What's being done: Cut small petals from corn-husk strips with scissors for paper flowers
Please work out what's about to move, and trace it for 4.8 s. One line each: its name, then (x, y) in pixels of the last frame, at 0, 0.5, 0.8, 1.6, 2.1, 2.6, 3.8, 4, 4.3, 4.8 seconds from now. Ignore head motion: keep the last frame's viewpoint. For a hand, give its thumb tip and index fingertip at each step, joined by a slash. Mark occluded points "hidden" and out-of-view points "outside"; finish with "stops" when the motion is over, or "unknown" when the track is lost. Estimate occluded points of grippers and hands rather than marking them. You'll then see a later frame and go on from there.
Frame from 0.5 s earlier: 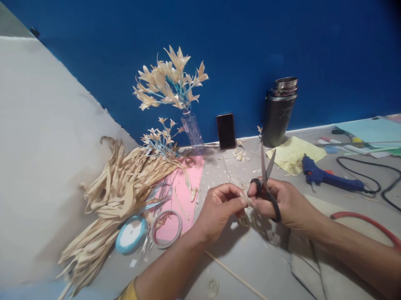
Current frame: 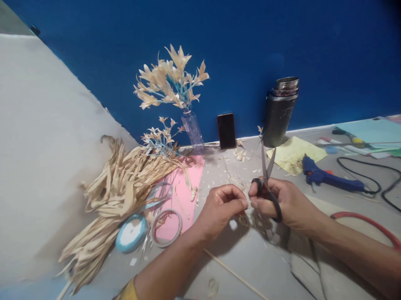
black-handled scissors: (266, 183) (248, 196) (242, 199) (243, 200) (248, 196) (247, 205) (247, 204) (249, 193) (265, 180) (269, 180)
small corn-husk piece: (247, 200) (234, 187) (231, 182) (232, 183) (230, 186) (224, 186) (224, 186) (226, 185) (243, 196) (247, 197)
left hand: (251, 202)/(245, 206) (233, 184)/(228, 185) (234, 185)/(228, 185) (235, 186)/(228, 188) (230, 187)/(225, 185) (227, 186)/(220, 181) (226, 186)/(219, 175) (227, 185)/(221, 176) (245, 198)/(239, 189) (253, 198)/(245, 201)
right hand: (250, 202)/(253, 197) (240, 201)/(245, 219) (233, 210)/(247, 229) (232, 215)/(250, 225) (236, 209)/(258, 224) (248, 229)/(263, 234) (245, 222)/(264, 230) (241, 211)/(258, 222) (246, 200)/(250, 195) (249, 198)/(253, 193)

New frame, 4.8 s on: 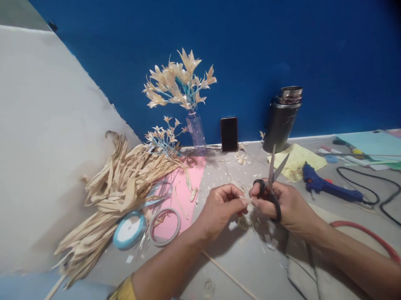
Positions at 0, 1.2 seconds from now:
black-handled scissors: (270, 184) (251, 198)
small corn-husk piece: (248, 200) (241, 193)
left hand: (254, 201)/(246, 204) (243, 192)/(240, 196)
right hand: (250, 201)/(253, 197) (243, 217)/(253, 225)

